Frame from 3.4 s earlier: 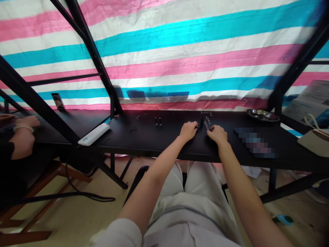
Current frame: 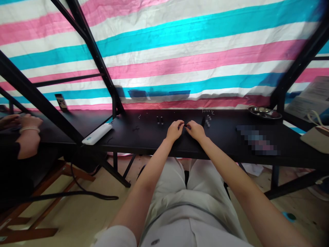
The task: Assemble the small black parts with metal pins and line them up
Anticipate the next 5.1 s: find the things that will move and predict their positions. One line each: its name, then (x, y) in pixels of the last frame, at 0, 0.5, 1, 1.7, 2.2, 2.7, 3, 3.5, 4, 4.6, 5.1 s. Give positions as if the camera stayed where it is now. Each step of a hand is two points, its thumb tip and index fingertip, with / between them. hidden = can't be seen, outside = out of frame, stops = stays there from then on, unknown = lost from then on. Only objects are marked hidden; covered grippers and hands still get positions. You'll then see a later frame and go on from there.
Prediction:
small black part with metal ends: (185, 125) (185, 126) (183, 125) (165, 120) stops
left hand: (183, 125)/(184, 123) (184, 127)/(184, 125) (184, 128)/(182, 128) (166, 123)/(165, 123) (167, 123)/(165, 124) (158, 125)/(157, 125) (161, 124)/(160, 123) (151, 123)/(152, 123) (153, 121)/(154, 119) (158, 120)/(158, 118) (152, 116)/(152, 116)
right hand: (186, 127)/(187, 127) (185, 127)/(186, 128) (184, 129)/(184, 130) (184, 129)/(183, 130) (184, 129)/(183, 130) (184, 129)/(183, 130) (184, 129)/(183, 130) (183, 130)/(183, 130) (178, 128)/(177, 128) (167, 117)/(168, 118) (163, 119)/(165, 119)

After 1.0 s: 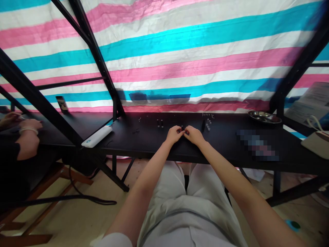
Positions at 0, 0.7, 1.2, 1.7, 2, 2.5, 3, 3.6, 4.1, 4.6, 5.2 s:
small black part with metal ends: (183, 129) (165, 124) (166, 124) (166, 124) (166, 124) (166, 124) (166, 124) (166, 124) (165, 123) (166, 119) (166, 119)
left hand: (184, 132)/(182, 132) (166, 126)/(166, 126) (167, 127)/(166, 127) (159, 129)/(157, 128) (161, 127)/(161, 126) (152, 126)/(152, 126) (153, 124)/(154, 122) (159, 123)/(158, 122) (152, 119)/(153, 119) (163, 127)/(161, 127) (167, 126)/(164, 129)
right hand: (184, 133)/(185, 133) (184, 133)/(183, 133) (185, 133)/(183, 133) (184, 133)/(184, 133) (184, 133)/(184, 133) (184, 134)/(183, 134) (178, 131)/(177, 131) (167, 120)/(168, 122) (163, 123)/(165, 122) (170, 125)/(172, 125) (172, 124)/(173, 124)

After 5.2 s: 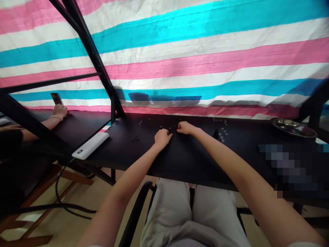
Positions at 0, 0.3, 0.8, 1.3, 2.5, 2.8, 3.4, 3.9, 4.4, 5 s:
small black part with metal ends: hidden hidden hidden hidden hidden (217, 137) (197, 139) (198, 141) (199, 140) (202, 140)
left hand: (172, 134)/(169, 136) (170, 134)/(166, 136) (169, 134)/(166, 134) (168, 137)/(165, 137) (216, 142)/(221, 132) (216, 140)/(214, 139) (196, 139)/(195, 138) stops
right hand: (178, 131)/(179, 131) (175, 132)/(175, 131) (171, 134)/(171, 133) (172, 135)/(171, 135) (237, 141)/(236, 136) (226, 144)/(226, 141) (221, 141)/(224, 140) (221, 141)/(223, 140) (223, 143)/(224, 143) (209, 146)/(211, 146)

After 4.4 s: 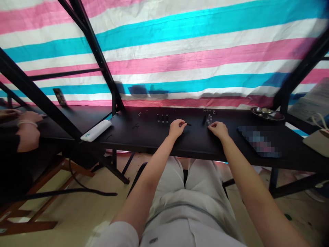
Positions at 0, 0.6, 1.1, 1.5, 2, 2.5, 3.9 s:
small black part with metal ends: (188, 124) (190, 123) (192, 124) (195, 127) (196, 127) (190, 125) (170, 119)
left hand: (186, 124)/(185, 123) (187, 123)/(186, 122) (190, 124)/(190, 123) (193, 128)/(194, 126) (195, 129)/(195, 128) (166, 113)/(168, 113) (157, 118)/(158, 118)
right hand: (209, 127)/(210, 128) (197, 130)/(198, 129) (198, 129)/(199, 129) (199, 128)/(199, 127) (196, 129)/(196, 128) (187, 128)/(190, 129) (171, 123)/(172, 123)

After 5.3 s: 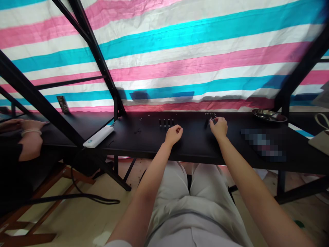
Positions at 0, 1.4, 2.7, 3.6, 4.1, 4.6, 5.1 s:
small black part with metal ends: hidden (207, 124) (195, 127) (182, 130) (185, 127) stops
left hand: (181, 130)/(182, 132) (181, 130)/(182, 132) (184, 132)/(185, 126) (184, 133)/(186, 131) (183, 127)/(182, 126) stops
right hand: (211, 120)/(214, 120) (206, 123)/(206, 124) (195, 127)/(195, 128) (187, 133)/(184, 132) (192, 126)/(190, 120) stops

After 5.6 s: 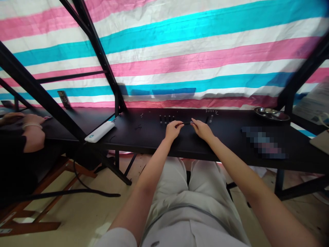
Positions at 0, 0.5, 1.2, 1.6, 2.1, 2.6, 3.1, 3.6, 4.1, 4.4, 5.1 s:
small black part with metal ends: (187, 123) (188, 125) (189, 125) (189, 126) (187, 126) (184, 124) (177, 120) stops
small black part with metal ends: hidden hidden hidden hidden hidden (206, 120) (206, 120) (206, 120) (206, 120) (206, 120) (194, 122)
left hand: (183, 125)/(183, 123) (184, 126)/(184, 124) (186, 127)/(185, 125) (186, 127)/(185, 126) (186, 127)/(185, 126) (164, 119)/(169, 121) (166, 119)/(170, 122) (166, 119)/(170, 121) (168, 119)/(172, 121) (169, 119)/(173, 122) (177, 122)/(179, 122)
right hand: (191, 125)/(190, 119) (192, 125)/(191, 119) (193, 125)/(190, 116) (193, 128)/(189, 116) (189, 128)/(185, 124) (183, 125)/(182, 124) (176, 124)/(178, 124) (178, 125)/(179, 123) (206, 127)/(205, 127) (213, 125)/(216, 123) (192, 125)/(194, 126)

